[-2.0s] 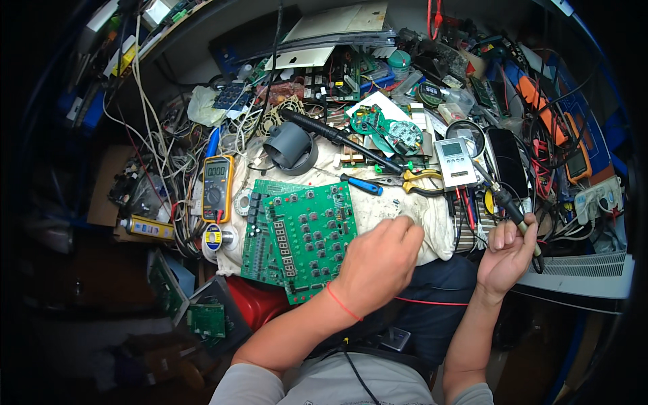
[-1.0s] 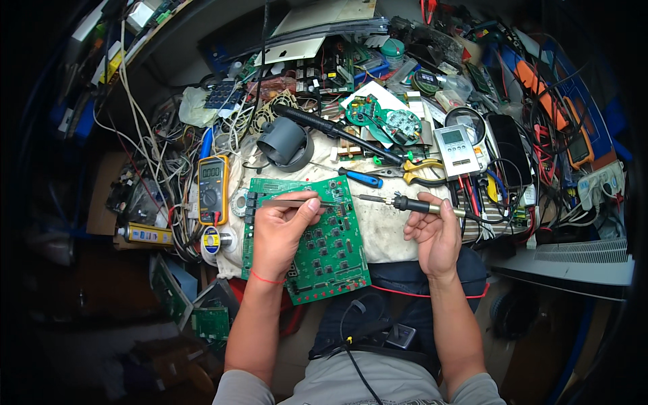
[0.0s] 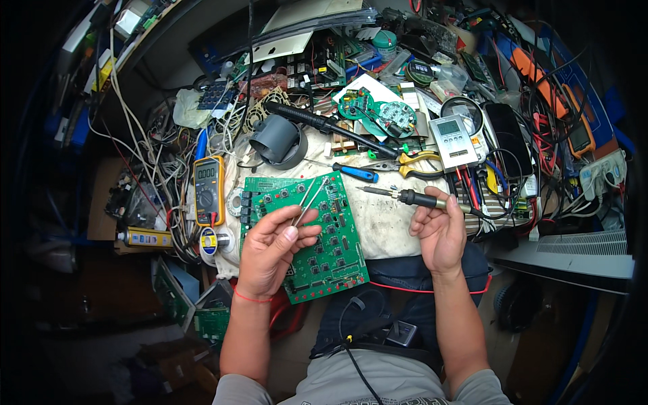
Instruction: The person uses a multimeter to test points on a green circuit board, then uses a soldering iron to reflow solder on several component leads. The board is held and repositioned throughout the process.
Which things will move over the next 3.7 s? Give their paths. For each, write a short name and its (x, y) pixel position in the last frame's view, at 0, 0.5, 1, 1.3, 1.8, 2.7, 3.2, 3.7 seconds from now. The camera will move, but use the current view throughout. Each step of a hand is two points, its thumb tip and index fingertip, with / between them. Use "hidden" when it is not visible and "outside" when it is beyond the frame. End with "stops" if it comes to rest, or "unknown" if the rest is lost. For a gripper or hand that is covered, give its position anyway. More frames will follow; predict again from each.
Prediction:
soldering iron: (412, 197) (411, 196) (400, 182) (401, 191) (403, 192) (396, 199) (394, 198) (393, 194)
metal tweezers: (307, 204) (311, 200) (315, 196) (318, 200) (323, 196) (326, 198) stops
left hand: (290, 227)/(297, 201) (300, 217)/(298, 204) (307, 206)/(309, 194) (304, 210)/(312, 193) (305, 211)/(316, 193) (309, 208)/(318, 195) stops

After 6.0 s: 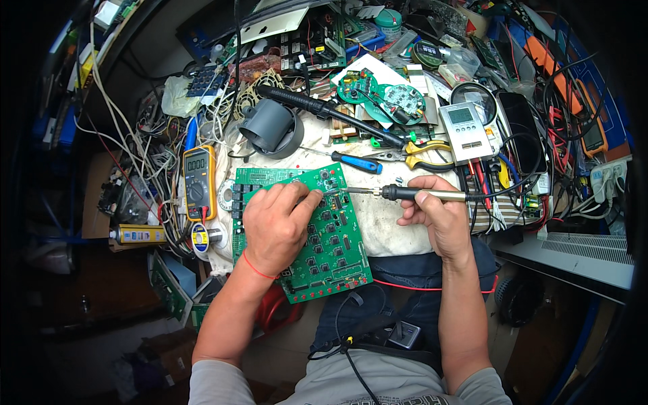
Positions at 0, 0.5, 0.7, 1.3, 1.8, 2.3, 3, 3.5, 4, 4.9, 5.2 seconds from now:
soldering iron: (398, 192) (397, 194) (398, 199) (394, 207) (394, 207) (395, 205) (398, 204) (443, 190) (477, 176) stops
metal tweezers: (326, 193) (326, 193) (326, 192) (326, 193) (326, 193) (325, 195) (322, 195) (343, 208) (406, 199) (395, 211) (395, 211)
left hand: (305, 206)/(317, 192) (309, 200)/(317, 192) (309, 199)/(317, 191) (309, 205)/(319, 191) (306, 206)/(318, 190) (310, 204)/(314, 194) (310, 204)/(314, 193) (336, 218)/(341, 202) (395, 211)/(393, 191) (269, 268)/(275, 269) (266, 313)/(279, 320)
right hand: (418, 192)/(407, 184) (416, 194)/(407, 185) (411, 204)/(408, 192) (401, 218)/(404, 204) (402, 216)/(403, 203) (407, 211)/(406, 199) (410, 213)/(409, 200) (462, 200)/(453, 186) (499, 195)/(490, 174) (493, 188)/(483, 168) (491, 189)/(481, 170)

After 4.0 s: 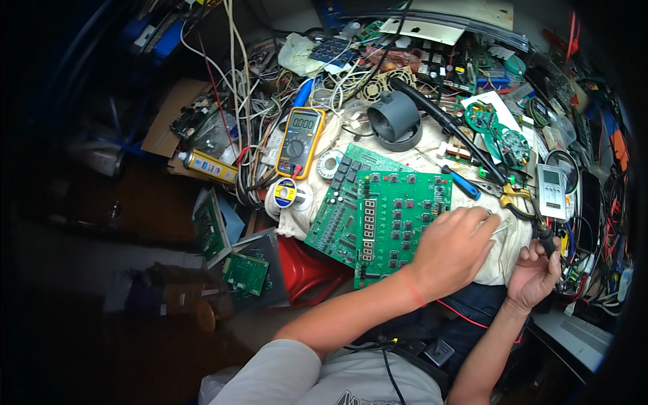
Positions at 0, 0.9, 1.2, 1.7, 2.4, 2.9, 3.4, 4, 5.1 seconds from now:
soldering iron: (545, 234) (543, 230) (542, 231) (537, 233) (511, 232) (482, 233) (472, 241) (499, 224) (483, 226)
metal tweezers: (496, 230) (485, 236) stops
piece of solder wire: hidden hidden (318, 286) (323, 302) (483, 266) (443, 255) (449, 257) (426, 203) (431, 203)
left hand: (482, 237)/(487, 219) (327, 247)/(331, 250) (311, 287)/(319, 299) (272, 288)/(295, 289) (462, 278)/(477, 264) (430, 262)/(448, 252) (441, 264)/(444, 254) (416, 206)/(415, 203) (419, 208)/(418, 205)
right hand: (555, 258)/(555, 237) (553, 250)/(551, 229) (552, 250)/(550, 230) (546, 250)/(545, 231) (527, 263)/(519, 235) (461, 257)/(474, 250) (452, 260)/(464, 259) (524, 235)/(508, 208) (499, 230)/(485, 219)

